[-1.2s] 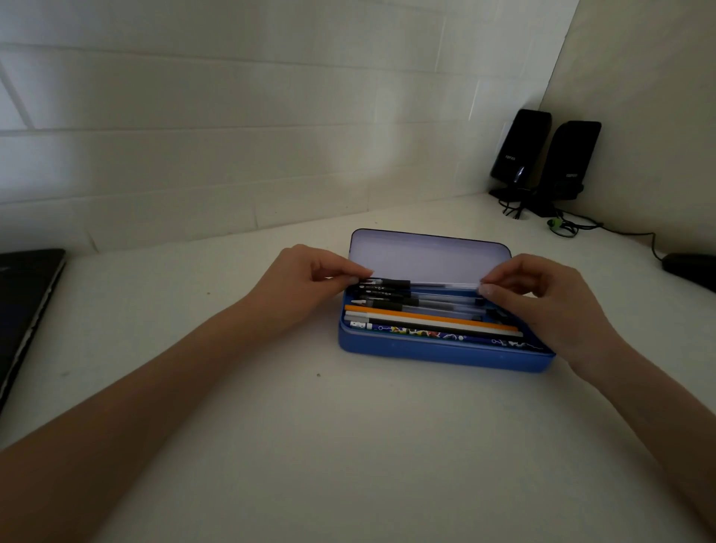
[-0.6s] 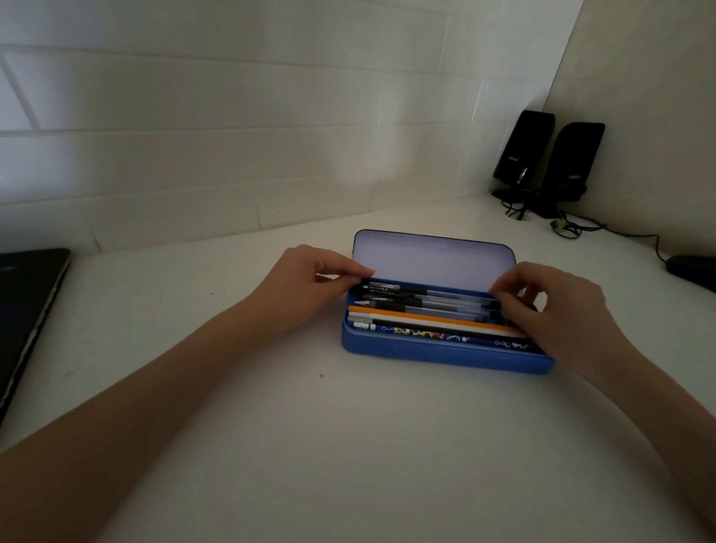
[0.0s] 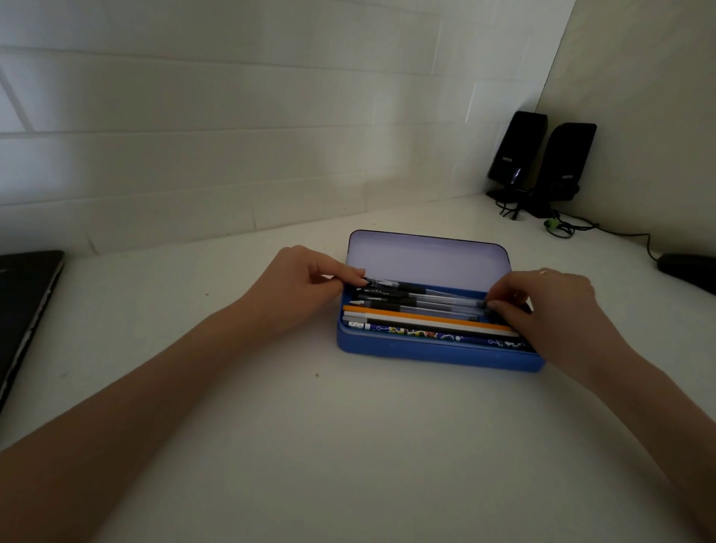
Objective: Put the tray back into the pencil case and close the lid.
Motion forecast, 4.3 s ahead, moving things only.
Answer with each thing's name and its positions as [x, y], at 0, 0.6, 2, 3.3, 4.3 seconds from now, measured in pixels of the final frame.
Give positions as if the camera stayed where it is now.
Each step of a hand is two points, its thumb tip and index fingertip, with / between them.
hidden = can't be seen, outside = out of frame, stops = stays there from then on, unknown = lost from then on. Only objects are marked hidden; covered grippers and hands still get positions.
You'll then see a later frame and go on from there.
left hand: [329, 281]/[364, 279] [332, 280]/[368, 270] [306, 292]/[376, 276] [357, 277]/[344, 239] [431, 328]/[429, 274]
right hand: [488, 299]/[485, 304] [490, 296]/[471, 286] [506, 287]/[475, 259] [511, 263]/[520, 236] [456, 302]/[450, 279]

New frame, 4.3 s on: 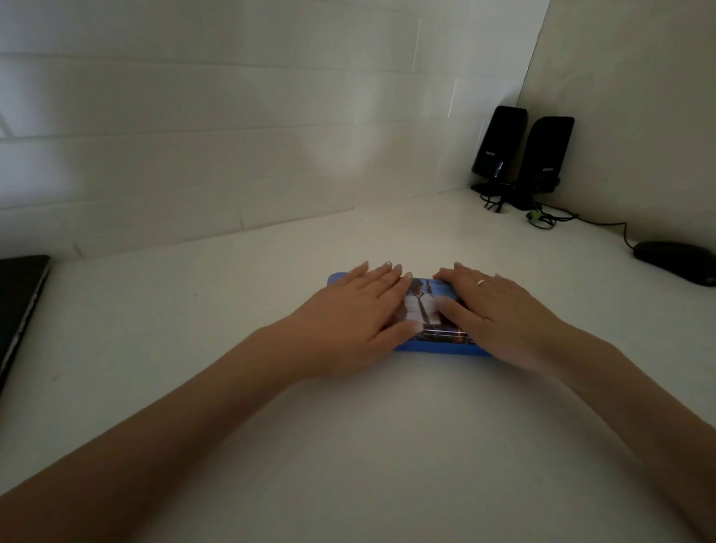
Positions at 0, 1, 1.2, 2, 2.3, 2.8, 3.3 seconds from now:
blue tin pencil case: [425, 313] [421, 310] [415, 310] [346, 295] [213, 269] [142, 251] [134, 251]
left hand: [413, 319]/[412, 267] [377, 274]/[372, 257] [380, 269]/[375, 252] [344, 321]/[324, 261] [214, 294]/[183, 246] [149, 267]/[102, 231] [122, 285]/[39, 251]
right hand: [438, 294]/[433, 272] [462, 287]/[461, 257] [444, 287]/[440, 259] [360, 323]/[335, 276] [212, 291]/[197, 255] [148, 254]/[144, 224] [203, 263]/[233, 223]

